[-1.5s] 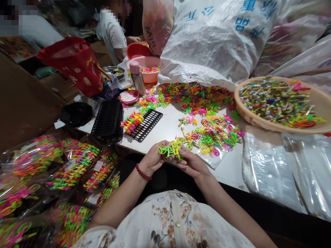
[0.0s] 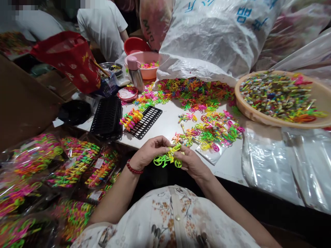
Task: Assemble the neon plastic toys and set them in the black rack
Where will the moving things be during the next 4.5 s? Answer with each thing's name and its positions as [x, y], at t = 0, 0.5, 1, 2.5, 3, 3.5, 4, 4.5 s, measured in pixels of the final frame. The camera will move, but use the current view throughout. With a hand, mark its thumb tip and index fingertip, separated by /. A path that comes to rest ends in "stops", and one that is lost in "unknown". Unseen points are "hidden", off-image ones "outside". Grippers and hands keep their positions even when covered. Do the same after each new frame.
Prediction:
yellow-green plastic toy bicycle: [169, 157] [171, 159] [176, 155] [176, 156] [178, 149] [173, 147] [177, 145] [178, 145]
left hand: [171, 150]/[170, 147] [171, 154]/[171, 152] [171, 152]/[173, 152] [176, 150]/[176, 150] [177, 146]/[178, 148] [169, 141]/[172, 141] [170, 147]/[175, 143] [173, 152]/[179, 148]
right hand: [174, 153]/[172, 150] [174, 157]/[176, 154] [172, 152]/[176, 151] [179, 149]/[182, 151] [181, 142]/[182, 147] [177, 145]/[178, 148] [179, 146]/[181, 141] [181, 147]/[179, 145]

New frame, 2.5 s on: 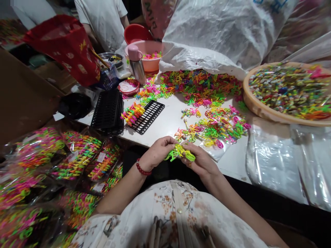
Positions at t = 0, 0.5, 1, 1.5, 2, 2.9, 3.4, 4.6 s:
yellow-green plastic toy bicycle: [179, 153] [182, 146] [176, 143] [180, 142] [181, 142] [177, 142] [178, 141] [174, 147]
left hand: [179, 147]/[179, 146] [180, 142]/[181, 145] [172, 138]/[175, 137] [173, 143]/[178, 139] [176, 148]/[183, 145] [176, 141]/[176, 139] [177, 143]/[175, 141] [173, 144]/[177, 141]
right hand: [182, 146]/[185, 148] [185, 138]/[185, 144] [181, 142]/[182, 144] [183, 142]/[184, 138] [185, 144]/[183, 141] [183, 144]/[181, 144] [178, 145]/[182, 145] [186, 152]/[179, 148]

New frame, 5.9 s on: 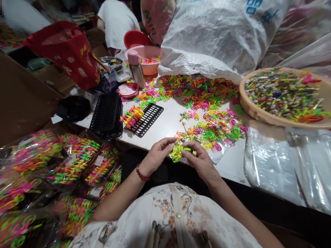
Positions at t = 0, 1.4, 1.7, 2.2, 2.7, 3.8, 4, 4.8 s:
yellow-green plastic toy bicycle: [177, 151] [174, 157] [175, 159] [178, 152] [179, 151] [178, 148] [177, 150] [177, 154]
left hand: [176, 146]/[178, 141] [178, 148]/[175, 150] [178, 148]/[176, 150] [179, 144]/[175, 147] [179, 147]/[177, 149] [175, 145]/[175, 147] [177, 146]/[176, 149] [180, 148]/[178, 150]
right hand: [183, 151]/[183, 147] [180, 155]/[178, 153] [180, 156]/[178, 152] [182, 151]/[181, 153] [180, 152]/[182, 158] [180, 149]/[182, 156] [179, 150]/[181, 156] [180, 152]/[182, 159]

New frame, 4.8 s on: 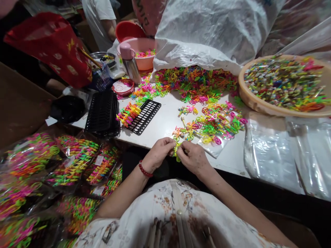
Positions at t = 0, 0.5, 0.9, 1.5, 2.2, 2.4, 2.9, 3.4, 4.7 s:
yellow-green plastic toy bicycle: [177, 150] [179, 153] [179, 148] [176, 149] [178, 147] [177, 146] [177, 148] [177, 148] [181, 142]
left hand: [179, 144]/[177, 147] [180, 147]/[177, 148] [177, 144]/[177, 143] [176, 139]/[176, 143] [176, 138]/[174, 143] [175, 137]/[174, 141] [178, 139]/[177, 141] [178, 142]/[177, 144] [175, 138]/[177, 141]
right hand: [180, 149]/[182, 155] [182, 149]/[183, 155] [183, 142]/[182, 139] [180, 151]/[178, 151] [181, 148]/[178, 138] [182, 145]/[180, 134] [183, 149]/[178, 143] [182, 150]/[182, 135] [182, 147]/[184, 138]

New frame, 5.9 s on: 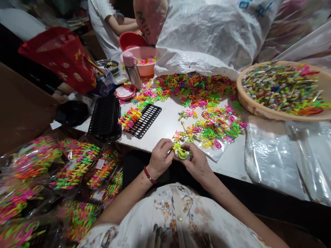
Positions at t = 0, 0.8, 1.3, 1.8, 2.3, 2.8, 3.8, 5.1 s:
yellow-green plastic toy bicycle: [179, 150] [182, 152] [182, 151] [179, 155] [179, 155] [179, 158] [178, 162] [180, 148]
left hand: [172, 149]/[176, 147] [176, 156]/[182, 151] [179, 157]/[182, 149] [180, 149]/[181, 150] [180, 149]/[177, 151] [181, 150]/[182, 149] [177, 155]/[180, 159] [166, 128]/[168, 133]
right hand: [179, 155]/[181, 149] [184, 156]/[181, 152] [187, 155]/[184, 149] [184, 157]/[181, 153] [184, 156]/[182, 152] [186, 155]/[181, 152] [185, 159]/[181, 158] [181, 148]/[181, 148]

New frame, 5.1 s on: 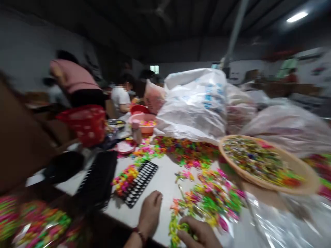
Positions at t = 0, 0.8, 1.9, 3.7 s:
left hand: [160, 195]/[162, 202] [158, 192]/[160, 201] [159, 195]/[160, 198] [170, 198]/[170, 196]

